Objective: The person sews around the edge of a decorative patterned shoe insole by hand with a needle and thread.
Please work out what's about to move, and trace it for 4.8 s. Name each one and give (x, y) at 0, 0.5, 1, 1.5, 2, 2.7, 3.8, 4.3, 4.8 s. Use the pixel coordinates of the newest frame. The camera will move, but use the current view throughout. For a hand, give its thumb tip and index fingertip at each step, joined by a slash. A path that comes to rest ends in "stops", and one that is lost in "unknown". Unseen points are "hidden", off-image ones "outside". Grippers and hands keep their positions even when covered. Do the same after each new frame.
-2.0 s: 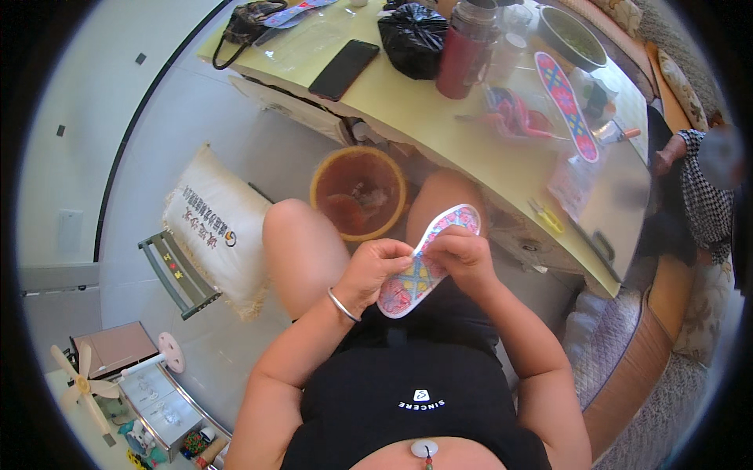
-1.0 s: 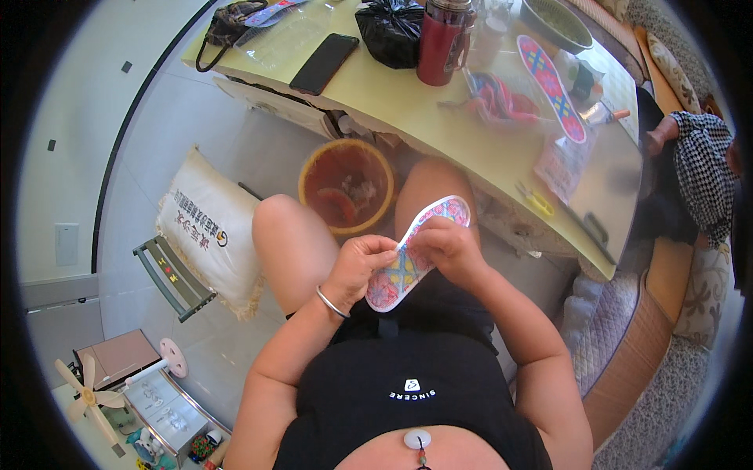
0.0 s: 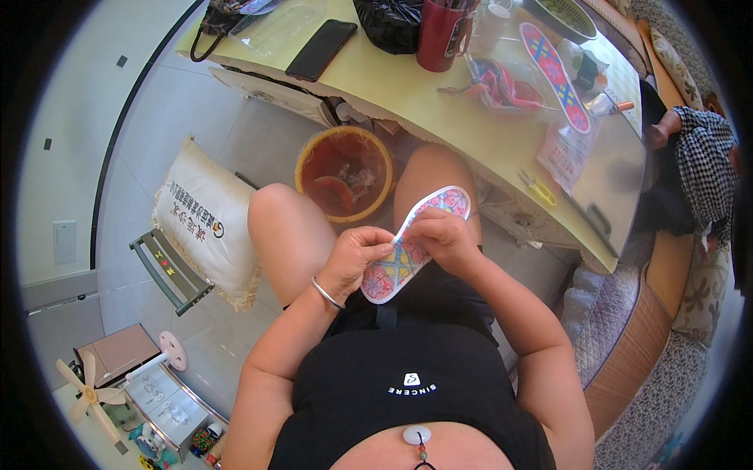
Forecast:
patterned embroidered insole: (411, 247) (414, 247) (423, 252) (418, 247) (413, 230) (424, 212) (394, 213) (380, 200) (334, 163)
needle with blue thread: (399, 240) (399, 241) hidden hidden hidden hidden hidden hidden (347, 281)
left hand: (391, 247)/(395, 242) (393, 250)/(397, 244) (400, 265)/(408, 253) (399, 276)/(407, 251) (399, 262)/(409, 238) (384, 246)/(388, 232) (382, 244)/(387, 234) (371, 239)/(379, 225) (341, 199)/(349, 190)
right hand: (414, 240)/(412, 238) (415, 246)/(410, 241) (427, 241)/(428, 237) (426, 237)/(424, 233) (422, 227)/(419, 213) (405, 233)/(393, 213) (385, 241)/(375, 219) (370, 240)/(359, 218) (351, 326)/(348, 324)

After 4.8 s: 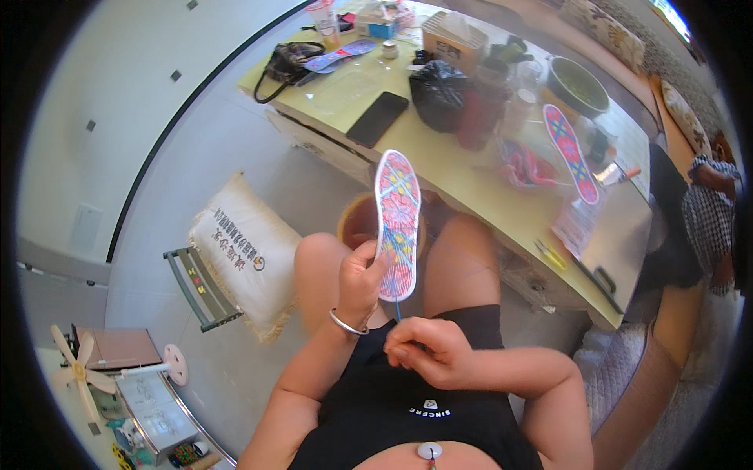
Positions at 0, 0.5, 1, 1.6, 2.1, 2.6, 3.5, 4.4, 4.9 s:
patterned embroidered insole: (398, 223) (253, 224) (304, 228) (493, 263) (494, 256) stops
yellow thread snips: (552, 255) (552, 255) (552, 255) (550, 252) (550, 251) (488, 270) (475, 263) (460, 270) (469, 265)
needle with blue thread: (398, 315) (592, 302) (602, 330) hidden hidden hidden hidden hidden hidden
left hand: (391, 253)/(398, 247) (276, 238)/(278, 230) (315, 244)/(317, 235) (452, 286)/(449, 282) (459, 280)/(448, 272) (453, 268)/(449, 270) (469, 269)/(467, 276) (453, 267)/(448, 274) (463, 270)/(458, 276)
right hand: (396, 350)/(393, 349) (647, 303)/(647, 295) (670, 327)/(669, 325) (554, 254)/(559, 244) (549, 267)/(555, 265) (494, 273)/(497, 273) (482, 271)/(482, 274) (555, 230)/(558, 219) (468, 279)/(477, 246)

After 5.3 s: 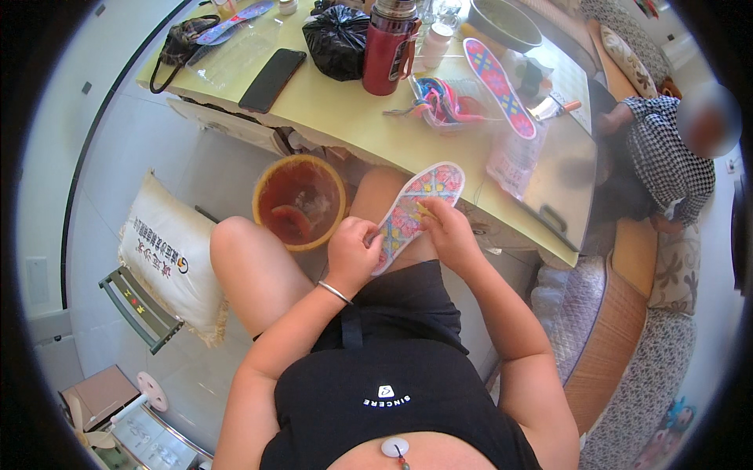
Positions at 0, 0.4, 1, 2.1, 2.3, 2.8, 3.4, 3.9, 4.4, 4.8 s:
patterned embroidered insole: (412, 214) (412, 214) (412, 214) (412, 214) (412, 214) (412, 214) (416, 210) (354, 204) (351, 214) (341, 213)
yellow thread snips: (422, 211) (419, 213) (397, 235) (444, 196) (505, 178) (529, 169) stops
needle with blue thread: hidden hidden hidden hidden hidden hidden (405, 308) (388, 215) (373, 213) (365, 223)
left hand: (379, 237)/(375, 231) (379, 226)/(377, 224) (377, 225)/(376, 227) (373, 230)/(371, 232) (373, 232)/(370, 233) (416, 301)/(415, 297) (396, 248)/(386, 206) (322, 228)/(367, 217) (352, 280)/(358, 246) (346, 282)/(351, 249)
right hand: (425, 217)/(423, 204) (412, 224)/(415, 205) (399, 242)/(406, 229) (444, 207)/(452, 189) (498, 179)/(509, 168) (482, 160)/(487, 159) (542, 172)/(540, 169) (398, 215)/(395, 211) (376, 208)/(386, 218) (365, 220)/(370, 231)

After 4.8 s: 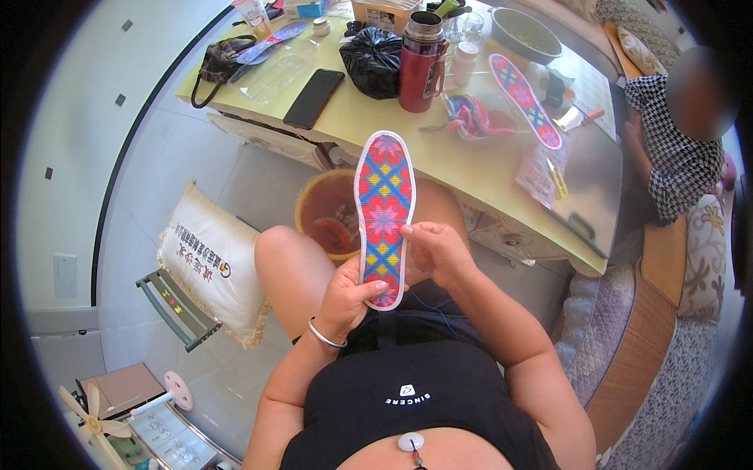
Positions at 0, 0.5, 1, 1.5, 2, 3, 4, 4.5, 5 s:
patterned embroidered insole: (385, 219) (350, 237) (356, 248) (347, 249) (340, 248) (351, 227) (353, 225) (361, 214) (360, 210)
needle with blue thread: (405, 230) (382, 267) hidden hidden hidden hidden hidden hidden hidden
left hand: (388, 284)/(392, 254) (357, 244)/(366, 237) (347, 242)/(365, 234) (316, 227)/(359, 219) (288, 214)/(332, 199) (370, 267)/(371, 249) (365, 276)/(364, 255) stops
right hand: (405, 228)/(410, 238) (381, 267)/(382, 268) (378, 278)/(372, 276) (372, 290)/(365, 288) (373, 298)/(362, 296) (384, 280)/(375, 276) (392, 266)/(390, 264) (400, 255)/(395, 254) (400, 251)/(393, 253)

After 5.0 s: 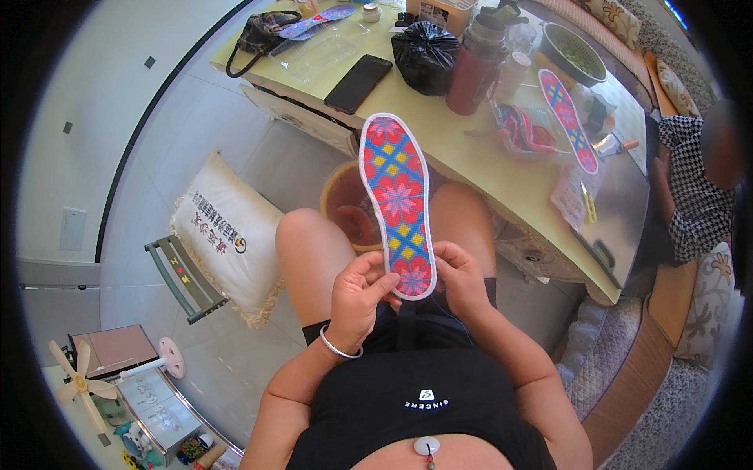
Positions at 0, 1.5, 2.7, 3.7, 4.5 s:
patterned embroidered insole: (399, 204) (413, 217) (334, 207) (426, 212) (434, 217)
left hand: (395, 273)/(397, 255) (402, 279)/(396, 256) (354, 258)/(375, 241) (383, 276)/(387, 253) (395, 282)/(393, 267)
right hand: (432, 252)/(424, 254) (414, 270)/(407, 260) (395, 271)/(392, 265) (408, 264)/(402, 258) (417, 256)/(403, 253)

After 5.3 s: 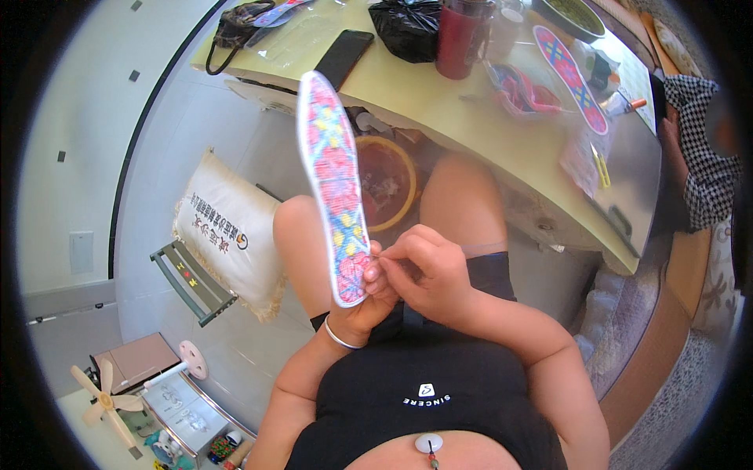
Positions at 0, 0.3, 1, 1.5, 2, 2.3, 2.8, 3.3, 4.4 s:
patterned embroidered insole: (334, 188) (324, 191) (325, 191) (332, 191) (413, 191) (408, 190) (412, 197) (397, 191) (266, 142)
needle with blue thread: (376, 257) (377, 259) (378, 260) (379, 258) hidden hidden hidden hidden (662, 231)
left hand: (355, 253)/(374, 246) (353, 252)/(370, 250) (353, 252)/(370, 252) (356, 249)/(374, 251) (385, 264)/(384, 253) (396, 270)/(392, 259) (397, 268)/(394, 251) (390, 258)/(389, 242) (302, 214)/(296, 206)
right hand: (389, 260)/(396, 257) (388, 263)/(395, 258) (390, 261)/(396, 259) (392, 260)/(399, 257) (405, 248)/(397, 243) (415, 238)/(401, 240) (413, 227)/(398, 237) (424, 218)/(417, 212) (703, 250)/(703, 246)

